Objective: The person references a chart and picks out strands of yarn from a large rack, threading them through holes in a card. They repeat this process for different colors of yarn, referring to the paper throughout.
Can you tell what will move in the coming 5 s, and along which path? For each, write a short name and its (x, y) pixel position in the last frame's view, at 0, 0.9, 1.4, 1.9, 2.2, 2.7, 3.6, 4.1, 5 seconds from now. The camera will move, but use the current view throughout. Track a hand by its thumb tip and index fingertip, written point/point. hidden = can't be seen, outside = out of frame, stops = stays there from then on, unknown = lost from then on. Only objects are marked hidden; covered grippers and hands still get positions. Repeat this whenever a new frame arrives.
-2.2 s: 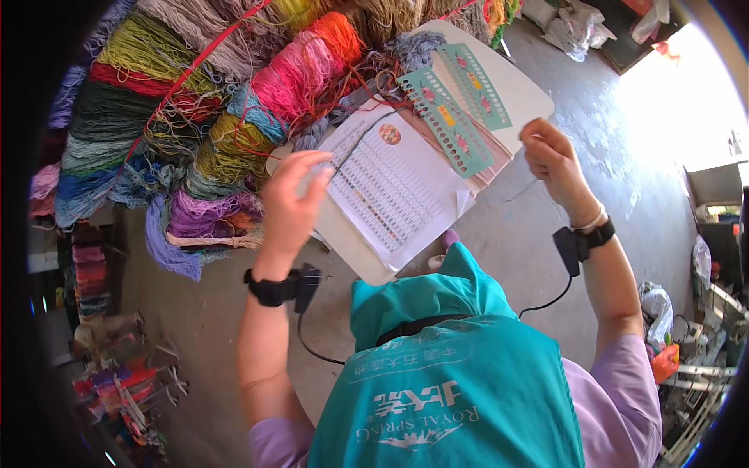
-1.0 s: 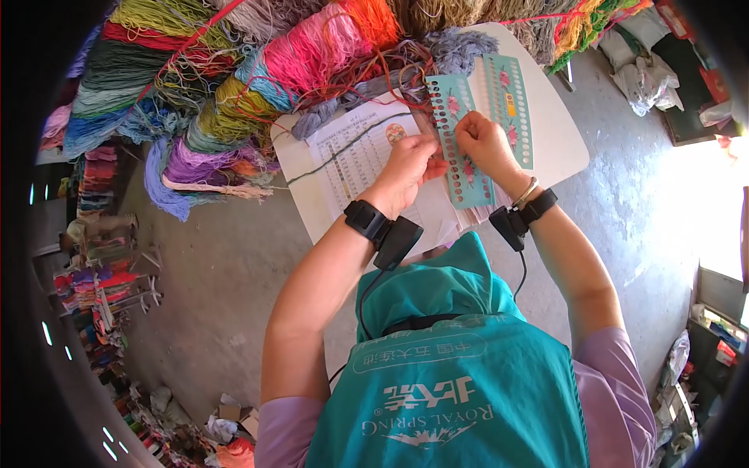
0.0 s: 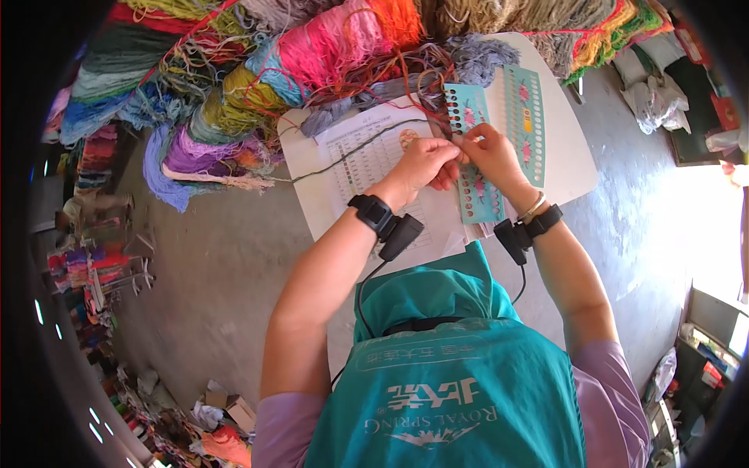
teal perforated thread card: (474, 153) (474, 161) (476, 163) (477, 162) (478, 160) (475, 158) (485, 147) (524, 172) (524, 172)
small white table: (441, 152) (441, 152) (441, 152) (441, 152) (441, 152) (441, 152) (428, 162) (474, 176) (456, 166)
gray-green yarn strand: (455, 143) (364, 154) (431, 192) stops
left hand: (458, 150)/(463, 162) (234, 170)/(230, 187) (326, 225)/(333, 209) (350, 228)/(356, 210) (350, 230)/(358, 210) (343, 228)/(351, 207) (338, 221)/(308, 188) (394, 247)/(376, 241) (466, 228)/(459, 221)
right hand: (459, 141)/(468, 142) (462, 150)/(465, 149) (462, 159)/(463, 155) (463, 160)/(464, 157) (462, 162)/(467, 157) (456, 179)/(471, 155) (456, 184)/(488, 139) (588, 202)/(606, 165) (601, 153)/(589, 158)

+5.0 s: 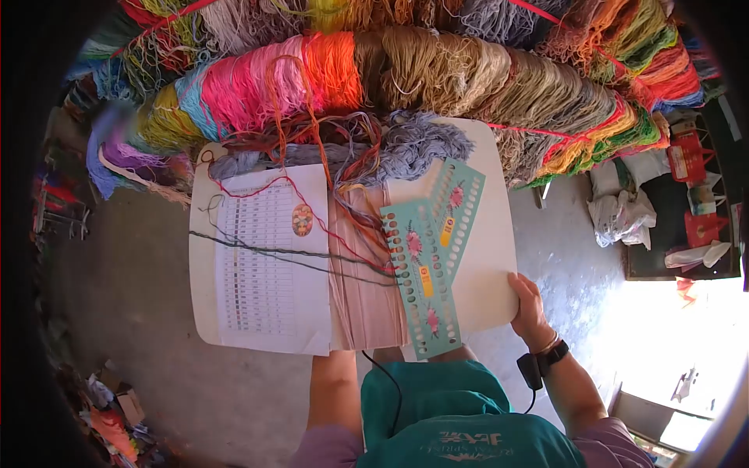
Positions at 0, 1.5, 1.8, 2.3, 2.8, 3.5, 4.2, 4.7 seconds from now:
golden yellow yarn strands: hidden hidden hidden (519, 34) (533, 34) (546, 43) (557, 67) (578, 225)
left hand: (344, 310)/(338, 299) (284, 352)/(288, 344) (260, 391)/(280, 383) (537, 19)/(533, 6) (540, 21)/(546, 1) (529, 29)/(554, 5) (531, 39)/(554, 12) (532, 42)/(560, 15)
right hand: (514, 273)/(498, 276) (536, 231)/(537, 226) (529, 70)/(525, 72) (528, 35)/(524, 38) (535, 38)/(534, 40) (550, 47)/(551, 48) (566, 67)/(557, 69) (612, 299)/(610, 299)

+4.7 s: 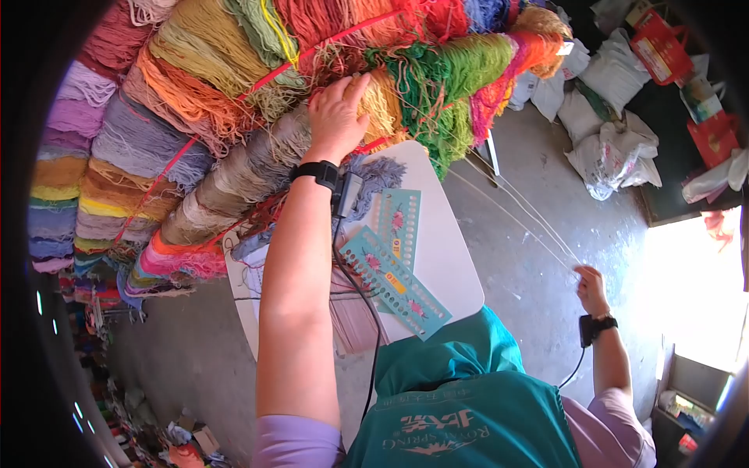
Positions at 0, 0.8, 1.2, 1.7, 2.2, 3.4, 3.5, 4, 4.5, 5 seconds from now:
teal perforated thread card: (394, 282) (394, 282) (394, 282) (408, 296) (410, 295) (397, 287) stops
printed paper chart: (258, 288) (258, 288) (258, 288) (269, 367) (278, 362) (289, 333) (288, 325) (314, 303) stops
golden yellow yarn strands: (521, 211) (445, 288) (415, 326) (387, 332) (390, 329) (396, 236) (405, 219) (375, 119) (382, 110) (379, 105)
left hand: (363, 113)/(367, 74) (395, 320)/(401, 301) (276, 355)/(268, 346) (283, 373)/(270, 366) (279, 364)/(274, 353) (276, 348)/(276, 337) (276, 340)/(275, 329) (296, 286)/(298, 267) (321, 206)/(323, 188) (356, 102)/(357, 70)
right hand: (579, 270)/(577, 270) (463, 275)/(456, 277) (419, 311)/(416, 317) (387, 332)/(391, 331) (389, 329)/(393, 330) (406, 236)/(402, 239) (404, 186)/(400, 186) (364, 121)/(370, 114) (371, 107)/(373, 109) (383, 102)/(386, 103)

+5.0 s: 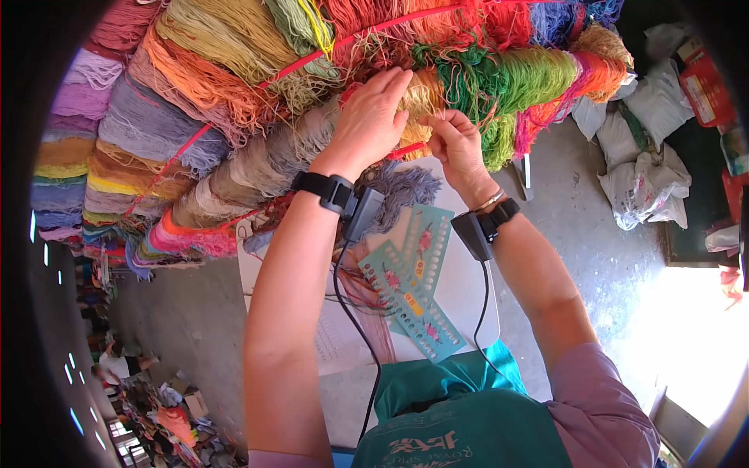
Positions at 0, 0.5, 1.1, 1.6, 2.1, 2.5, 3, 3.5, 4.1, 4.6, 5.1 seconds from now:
teal perforated thread card: (411, 302) (411, 302) (411, 302) (411, 302) (411, 302) (411, 302) (411, 302) (411, 302) (412, 319) stops
golden yellow yarn strands: (428, 119) (425, 112) (435, 119) (561, 251) (555, 340) (418, 379) (397, 390) (387, 359) (388, 361) (389, 361) (371, 370)
left hand: (400, 112)/(407, 73) (402, 120)/(409, 74) (398, 126)/(413, 77) (400, 132)/(418, 85) (441, 313)/(464, 290) (420, 388)/(422, 384) (390, 388)/(397, 381) (375, 384)/(382, 375) (378, 379)/(379, 366) (379, 365)/(385, 364) (366, 375)/(368, 374)
right hand: (433, 116)/(436, 118) (421, 114)/(423, 110) (431, 122)/(430, 125) (621, 304)/(618, 304) (556, 339)/(560, 338) (427, 385)/(429, 383) (389, 409)/(373, 379) (393, 362)/(394, 361) (389, 363)/(390, 361) (386, 365)/(387, 363) (380, 369)/(386, 356)

